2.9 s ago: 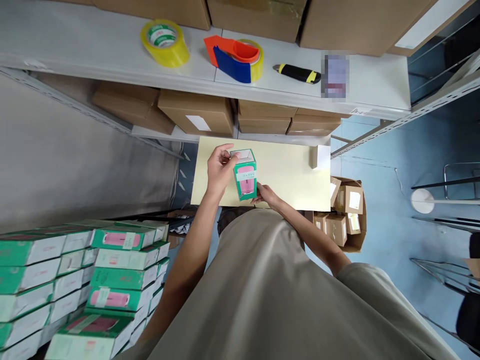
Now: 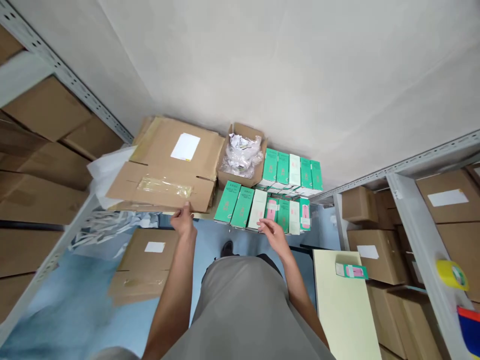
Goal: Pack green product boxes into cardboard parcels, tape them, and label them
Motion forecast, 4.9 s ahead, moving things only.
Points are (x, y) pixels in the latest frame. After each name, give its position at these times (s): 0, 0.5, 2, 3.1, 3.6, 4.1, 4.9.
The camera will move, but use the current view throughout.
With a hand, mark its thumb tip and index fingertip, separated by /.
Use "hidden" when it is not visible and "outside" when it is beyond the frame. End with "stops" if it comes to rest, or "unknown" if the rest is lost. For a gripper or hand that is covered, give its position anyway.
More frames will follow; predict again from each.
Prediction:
long brown cardboard carton: (169, 165) (148, 161) outside outside outside outside outside
left hand: (189, 197)/(182, 207) (167, 198)/(161, 209) (402, 323)/(396, 305) (412, 325)/(407, 318) (393, 310)/(392, 302) (396, 322)/(400, 311) (396, 326)/(388, 312)
right hand: (259, 223)/(256, 222) (246, 217)/(244, 215) outside outside outside outside outside

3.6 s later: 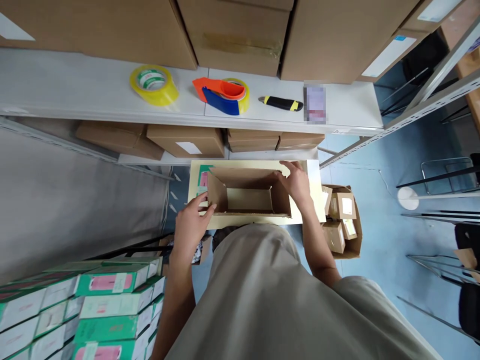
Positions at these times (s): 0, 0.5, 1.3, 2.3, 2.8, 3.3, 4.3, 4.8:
long brown cardboard carton: (249, 194) (250, 191) (252, 199) (252, 197) (251, 194) (264, 197) (257, 197) (257, 195)
left hand: (213, 205)/(211, 194) (223, 206)/(218, 188) (230, 203)/(226, 193) (227, 190)/(221, 178) (219, 185)/(229, 190) (241, 191)/(244, 189) (231, 190)/(229, 186) (210, 133)/(214, 130)
right hand: (276, 170)/(279, 164) (273, 163)/(274, 166) (280, 179)/(280, 185) (279, 190)/(282, 177) (279, 182)/(268, 188) (290, 193)/(280, 196) (280, 189)/(277, 183) (216, 109)/(219, 90)

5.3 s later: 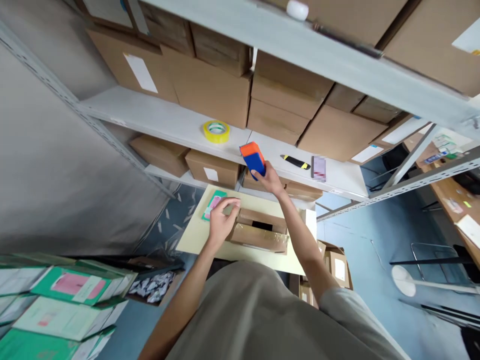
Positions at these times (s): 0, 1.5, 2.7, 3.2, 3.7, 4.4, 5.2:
orange and blue tape dispenser: (253, 160) (258, 243) (271, 221) hidden hidden (260, 226) (315, 236)
left hand: (238, 203)/(241, 203) (255, 223)/(249, 223) (237, 214)/(235, 221) (236, 215)/(231, 222) (233, 216)/(231, 221) (243, 221)/(238, 222) (238, 222)/(235, 222)
right hand: (251, 169)/(256, 164) (257, 257)/(260, 249) (268, 224)/(278, 227) unknown

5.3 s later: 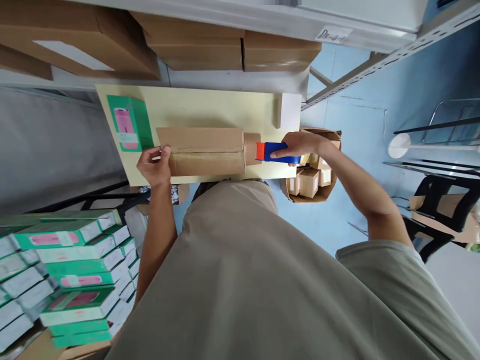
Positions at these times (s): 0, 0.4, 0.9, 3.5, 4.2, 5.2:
long brown cardboard carton: (206, 152) (202, 152) (196, 151) (207, 151) (202, 142) (202, 142)
orange and blue tape dispenser: (277, 153) (260, 153) (277, 153) stops
left hand: (166, 148)/(162, 150) (165, 146)/(160, 150) (154, 149)/(152, 151) (158, 161)/(162, 156) (186, 159)/(190, 158) (140, 156)/(135, 154)
right hand: (268, 159)/(285, 163) (256, 157)/(266, 153) (269, 158)/(277, 155) (238, 159)/(241, 157) (202, 141)/(195, 128) (248, 145)/(251, 141)

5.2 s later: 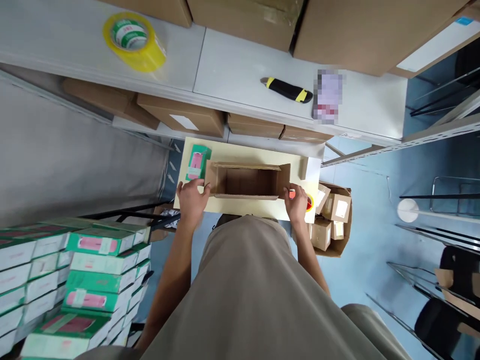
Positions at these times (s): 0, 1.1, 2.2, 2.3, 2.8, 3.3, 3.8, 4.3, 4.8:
long brown cardboard carton: (247, 181) (128, 284) (18, 327) (20, 327) outside outside outside outside outside
left hand: (210, 185)/(207, 183) outside outside outside outside outside outside outside outside
right hand: (286, 187)/(287, 185) (140, 280)/(171, 256) outside outside outside outside outside outside outside

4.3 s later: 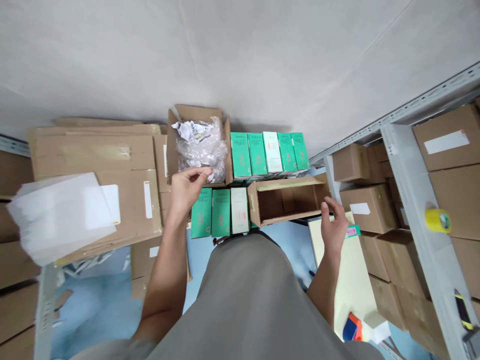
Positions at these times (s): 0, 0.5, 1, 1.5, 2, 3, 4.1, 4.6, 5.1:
long brown cardboard carton: (289, 200) (289, 201) (291, 201) (295, 202) (320, 205) (320, 205) (320, 205) (320, 205) (305, 207)
clear plastic cushioning wrap: (203, 151) (207, 151) (208, 141) (209, 150) (249, 192) (280, 178) (305, 203) (283, 191) (277, 189)
left hand: (211, 170)/(211, 171) (218, 161)/(214, 143) (216, 157)/(212, 155) (209, 168)/(205, 162) unknown
right hand: (326, 203)/(323, 199) (324, 205)/(322, 201) (326, 205)/(321, 200) (320, 200)/(315, 195) (272, 220)/(298, 174) (310, 196)/(297, 189) (330, 210)/(340, 184) (297, 188)/(291, 190) (303, 188)/(299, 186)

